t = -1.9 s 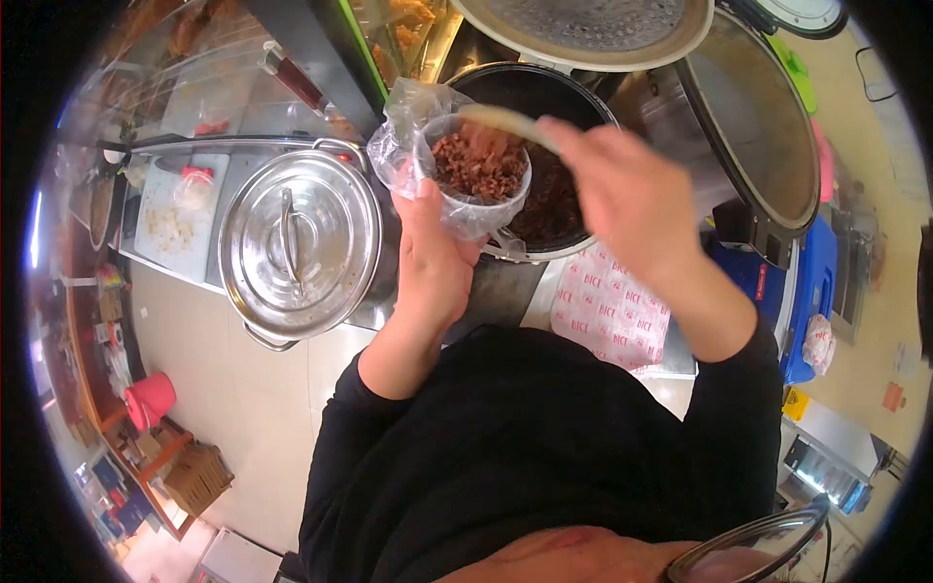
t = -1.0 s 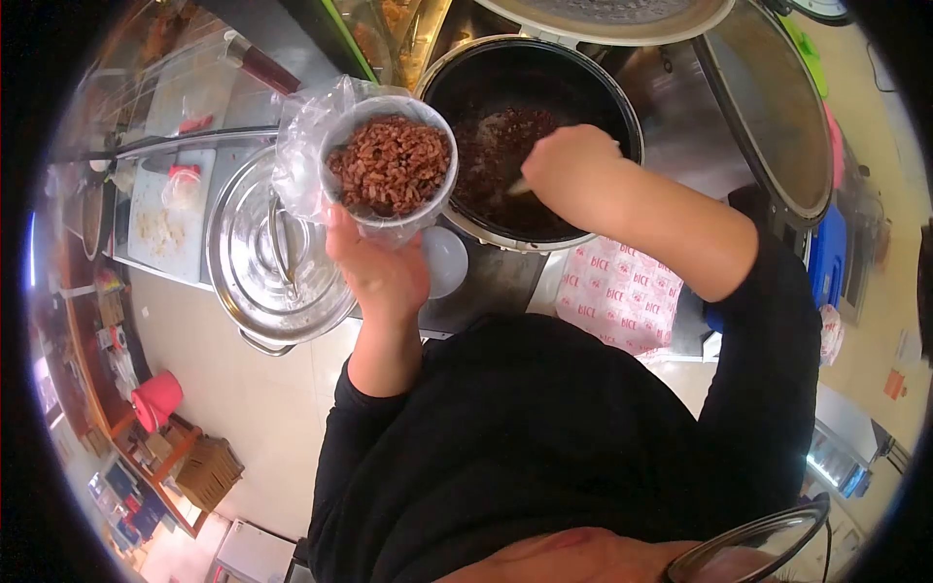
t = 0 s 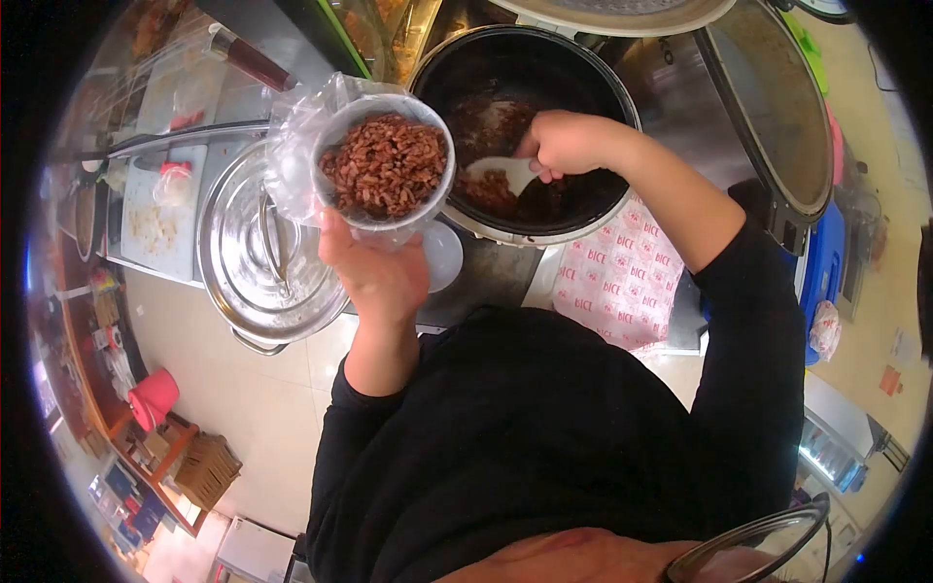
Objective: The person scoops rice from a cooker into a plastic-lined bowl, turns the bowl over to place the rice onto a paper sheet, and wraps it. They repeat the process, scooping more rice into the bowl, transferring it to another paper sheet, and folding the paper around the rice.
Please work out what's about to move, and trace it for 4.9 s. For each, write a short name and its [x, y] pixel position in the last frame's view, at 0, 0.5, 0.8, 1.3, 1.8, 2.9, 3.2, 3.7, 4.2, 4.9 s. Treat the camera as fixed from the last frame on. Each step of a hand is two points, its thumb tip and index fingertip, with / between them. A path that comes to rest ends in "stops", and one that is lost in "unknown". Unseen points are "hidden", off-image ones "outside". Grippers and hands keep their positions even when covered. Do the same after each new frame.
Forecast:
plastic-lined white bowl: [385, 165] [382, 165] [372, 160] [476, 146] [465, 161] [383, 177] [379, 176] [405, 157] [454, 159] [353, 180]
white rice paddle: [509, 173] [493, 164] [522, 159] [494, 108] [492, 149] [517, 126] [502, 182] [545, 117] [538, 96] [507, 91]
round portion of red rice: [383, 165] [381, 165] [372, 161] [477, 140] [458, 191] [382, 177] [378, 176] [404, 155] [453, 156] [351, 180]
left hand: [312, 202]/[346, 155] [311, 206]/[344, 153] [311, 202]/[331, 153] [403, 151]/[453, 117] [374, 169]/[422, 121] [303, 211]/[351, 154] [304, 211]/[343, 154] [320, 195]/[352, 151] [366, 174]/[422, 123] [276, 224]/[317, 157]
right hand: [542, 161]/[522, 160] [528, 161]/[529, 159] [552, 158]/[530, 157] [594, 161]/[553, 101] [577, 170]/[516, 143] [548, 133]/[536, 130] [534, 166]/[521, 163] [597, 120]/[567, 100] [615, 148]/[575, 95] [537, 96]/[533, 92]

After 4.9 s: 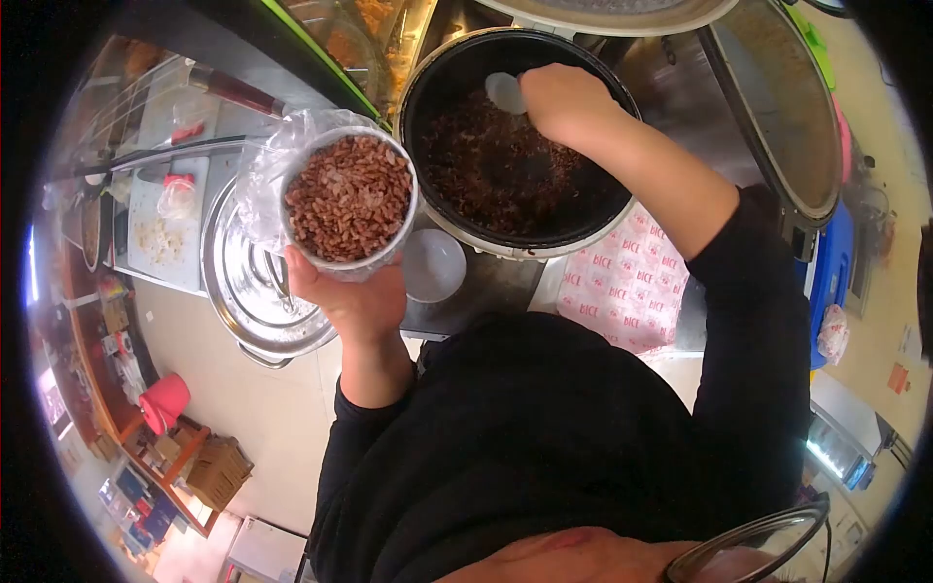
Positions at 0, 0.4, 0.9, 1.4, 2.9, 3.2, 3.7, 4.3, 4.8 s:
plastic-lined white bowl: [348, 200] [348, 194] [394, 168] [470, 165] [630, 279] [573, 255] [505, 289] stops
white rice paddle: [507, 93] [479, 148] [521, 101] [489, 166] [518, 142] stops
round portion of red rice: [347, 198] [349, 189] [373, 187] [463, 265] hidden [694, 342] stops
left hand: [273, 249]/[312, 176] [274, 241]/[312, 170] [307, 211]/[345, 157] [383, 206]/[413, 145] [633, 321]/[661, 300] [601, 297]/[595, 258] [585, 327]/[585, 303] [590, 346]/[598, 333] [603, 297]/[599, 290]
right hand: [536, 102]/[532, 97] [515, 143]/[498, 140] [574, 135]/[527, 88] [571, 229]/[518, 192] [627, 365]/[627, 353] [634, 361]/[631, 358] [648, 345]/[650, 334] [649, 360]/[650, 349] [668, 310]/[667, 305]

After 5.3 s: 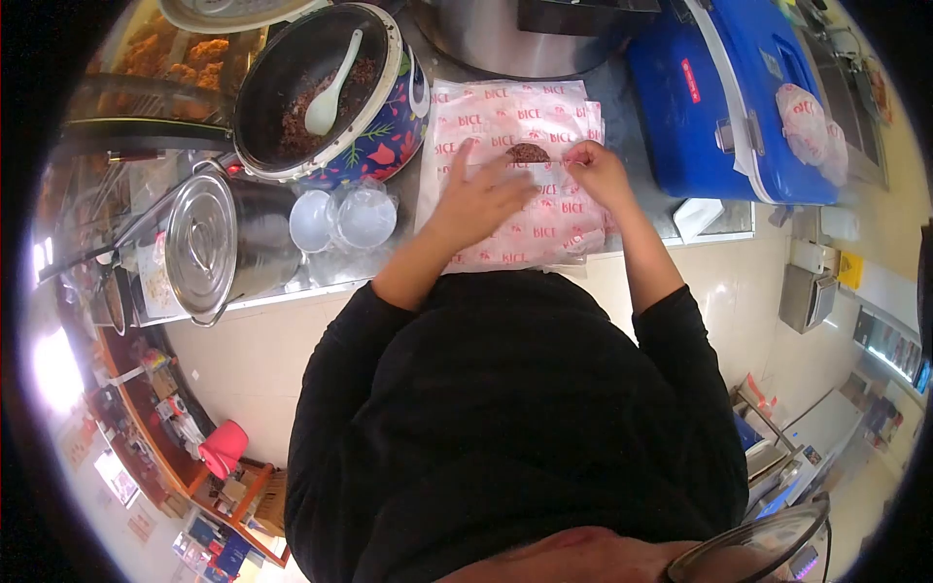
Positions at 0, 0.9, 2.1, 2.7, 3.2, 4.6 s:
pink-printed rice wrapping paper: [522, 163] [533, 143] [542, 159] [525, 166] [522, 159] [730, 263]
left hand: [508, 195]/[520, 182] [536, 162]/[525, 97] [517, 168]/[523, 143] [485, 187]/[498, 178] [487, 172]/[496, 161] [753, 252]/[754, 255]
right hand: [565, 161]/[568, 155] [554, 132]/[553, 110] [592, 183]/[574, 178] [574, 186]/[564, 179] [569, 175]/[566, 168] [754, 308]/[779, 280]

